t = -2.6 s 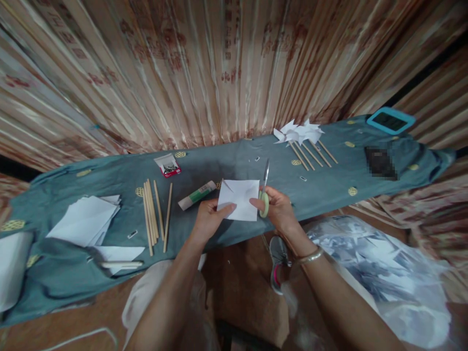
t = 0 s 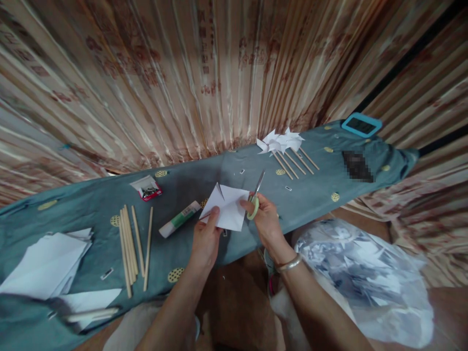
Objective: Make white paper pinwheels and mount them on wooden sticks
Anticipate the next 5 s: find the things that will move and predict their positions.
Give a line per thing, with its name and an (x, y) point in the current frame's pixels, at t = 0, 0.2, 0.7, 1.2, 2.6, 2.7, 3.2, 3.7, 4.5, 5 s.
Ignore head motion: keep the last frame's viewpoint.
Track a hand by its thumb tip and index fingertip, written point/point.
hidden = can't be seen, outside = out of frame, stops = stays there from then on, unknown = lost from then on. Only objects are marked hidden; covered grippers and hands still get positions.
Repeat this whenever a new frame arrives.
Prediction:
white paper square with diagonal slits: (224, 207) (222, 205) (207, 201) (204, 201) (204, 203) (204, 203) (204, 203) (204, 202) (208, 204) (210, 205)
green-handled scissors: (255, 197) (253, 196) (244, 212) (228, 239) (224, 240) (224, 240) (225, 239) (225, 238) (227, 236) (228, 235)
left hand: (223, 207)/(222, 205) (218, 204)/(217, 203) (202, 200)/(201, 200) (197, 201)/(200, 203) (196, 202)/(202, 208) (196, 202)/(201, 207) (196, 202)/(202, 207) (197, 203)/(201, 207) (202, 204)/(205, 208) (204, 205)/(207, 209)
right hand: (239, 202)/(245, 200) (236, 202)/(243, 200) (232, 216)/(233, 215) (221, 256)/(221, 253) (218, 254)/(220, 253) (218, 254)/(220, 253) (217, 258)/(220, 252) (217, 256)/(221, 251) stops

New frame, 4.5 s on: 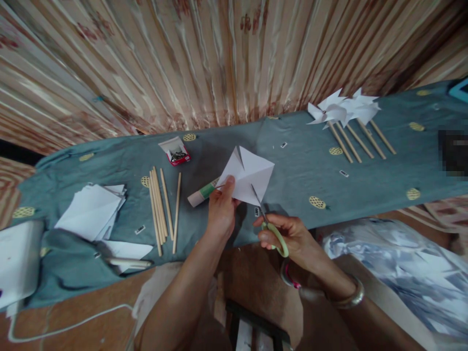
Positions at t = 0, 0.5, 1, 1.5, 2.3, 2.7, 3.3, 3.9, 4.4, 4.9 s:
white paper square with diagonal slits: (246, 175) (248, 177) (249, 178) (248, 178) (238, 174) (258, 194) (265, 193) (248, 179) (225, 172) (231, 174)
green-handled scissors: (265, 216) (266, 216) (266, 217) (265, 216) (279, 232) (319, 189) (306, 186) (287, 186) (259, 219) (258, 218)
left hand: (239, 174)/(240, 181) (242, 176)/(242, 181) (242, 175)/(243, 183) (242, 176)/(242, 184) (231, 173)/(230, 175) (252, 185)/(250, 191) (244, 182)/(260, 184) (256, 194)/(251, 194) (233, 186)/(228, 198) (237, 190)/(232, 198)
right hand: (256, 237)/(256, 230) (257, 237)/(256, 230) (257, 236)/(257, 229) (256, 236)/(257, 228) (275, 251)/(269, 243) (292, 201)/(299, 190) (282, 198)/(289, 187) (264, 193)/(271, 186) (251, 241)/(252, 234) (250, 237)/(252, 234)

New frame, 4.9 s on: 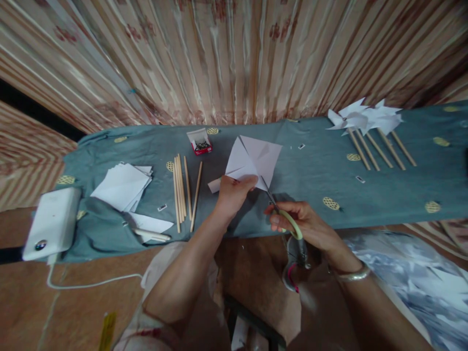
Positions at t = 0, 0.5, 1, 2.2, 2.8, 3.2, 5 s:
white paper square with diagonal slits: (253, 163) (254, 163) (253, 164) (262, 168) (266, 169) (268, 170) (268, 174)
green-handled scissors: (275, 206) (275, 206) (275, 205) (281, 205) (284, 205) (285, 205) (313, 210)
left hand: (258, 178)/(251, 185) (258, 179)/(251, 187) (257, 178)/(250, 185) (265, 182)/(255, 192) (268, 183)/(259, 193) stops
right hand: (267, 221)/(267, 222) (267, 222)/(267, 221) (266, 224)/(268, 219) (269, 224)/(269, 216) (270, 222)/(270, 216) (270, 222)/(270, 216) (297, 217)/(302, 212)

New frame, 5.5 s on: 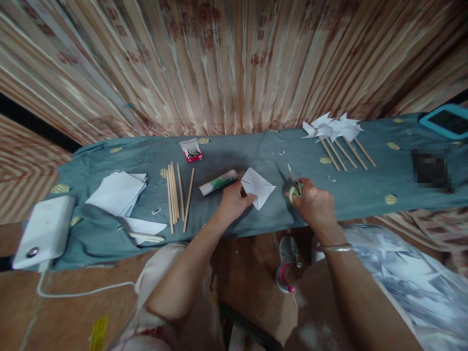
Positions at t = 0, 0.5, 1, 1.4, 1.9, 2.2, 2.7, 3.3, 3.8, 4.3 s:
green-handled scissors: (293, 183) (286, 179) (289, 181) (273, 177) stops
green and white glue stick: (219, 182) (225, 179) (219, 181) (223, 171) (258, 181) (268, 174) (277, 171) (275, 170) (288, 169) (275, 167)
white glue stick cap: (205, 189) (208, 189) (211, 189) (214, 189) (241, 198) (249, 192) (232, 181) (229, 177) stops
left hand: (254, 198)/(255, 193) (234, 188)/(234, 175) (218, 187)/(219, 179) (220, 172)/(221, 177) (252, 182)/(254, 188) (258, 188)/(258, 191) (238, 185)/(236, 177) (224, 185)/(227, 173) (249, 196)/(256, 189) (260, 212)/(257, 192)
right hand: (293, 192)/(300, 183) (287, 189)/(296, 184) (290, 188)/(296, 186) (270, 178)/(269, 176) (248, 185)/(243, 186) (261, 177)/(258, 183) (278, 167)/(275, 175) (272, 176)/(277, 173) (293, 158)/(286, 168) (284, 160)/(280, 168)

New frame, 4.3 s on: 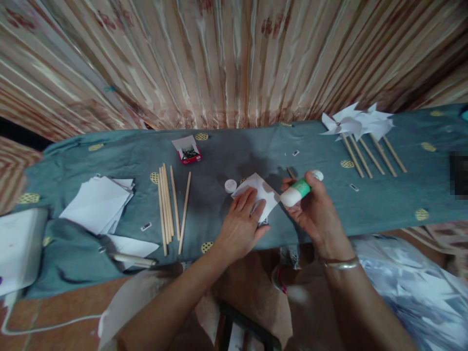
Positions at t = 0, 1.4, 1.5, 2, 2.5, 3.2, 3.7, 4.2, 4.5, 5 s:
green and white glue stick: (301, 189) (272, 181) (271, 180) (267, 181) (265, 187) (270, 187) (269, 183) (266, 186) (267, 187) (271, 186)
left hand: (269, 228)/(267, 203) (267, 232)/(266, 209) (267, 233)/(266, 209) (266, 232)/(265, 210) (265, 232)/(263, 216) (265, 232)/(266, 212) stops
right hand: (305, 170)/(298, 179) (257, 190)/(269, 188) (257, 189)/(269, 187) (252, 191)/(264, 188) (250, 198)/(261, 193) (255, 197)/(266, 192) (254, 193)/(265, 187) (252, 196)/(262, 192) (252, 198)/(263, 194) (255, 197)/(266, 191)

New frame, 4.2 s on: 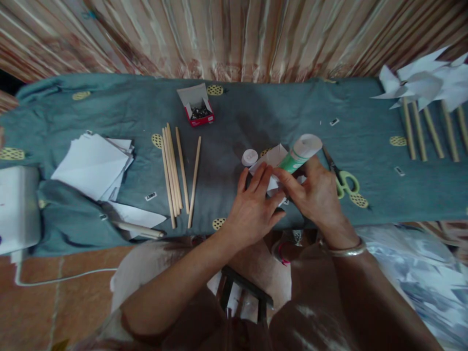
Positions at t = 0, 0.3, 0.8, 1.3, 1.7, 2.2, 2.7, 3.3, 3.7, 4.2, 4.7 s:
green and white glue stick: (295, 159) (297, 160) (303, 159) (301, 155) (295, 158) (302, 159) (337, 142) (337, 153) (332, 157) (324, 163) (323, 165)
white glue stick cap: (249, 158) (249, 158) (249, 158) (249, 158) (249, 158) (249, 158) (249, 158) (249, 157) (260, 156) (274, 166) (276, 169)
left hand: (283, 212)/(284, 192) (283, 213)/(285, 192) (283, 213)/(286, 190) (283, 213)/(286, 191) (282, 213)/(285, 192) (283, 213)/(286, 191) (283, 214)/(287, 190) (250, 166)/(254, 153) (260, 162)/(251, 150) (277, 175)/(269, 160) (278, 180)/(269, 162)
right hand: (276, 170)/(287, 166) (277, 172)/(288, 169) (280, 172)/(292, 165) (278, 167)/(291, 163) (275, 169)/(286, 166) (280, 172)/(290, 164) (318, 142)/(314, 151) (349, 139)/(331, 150) (336, 151)/(331, 156) (329, 162)/(322, 161) (326, 163)/(318, 161)

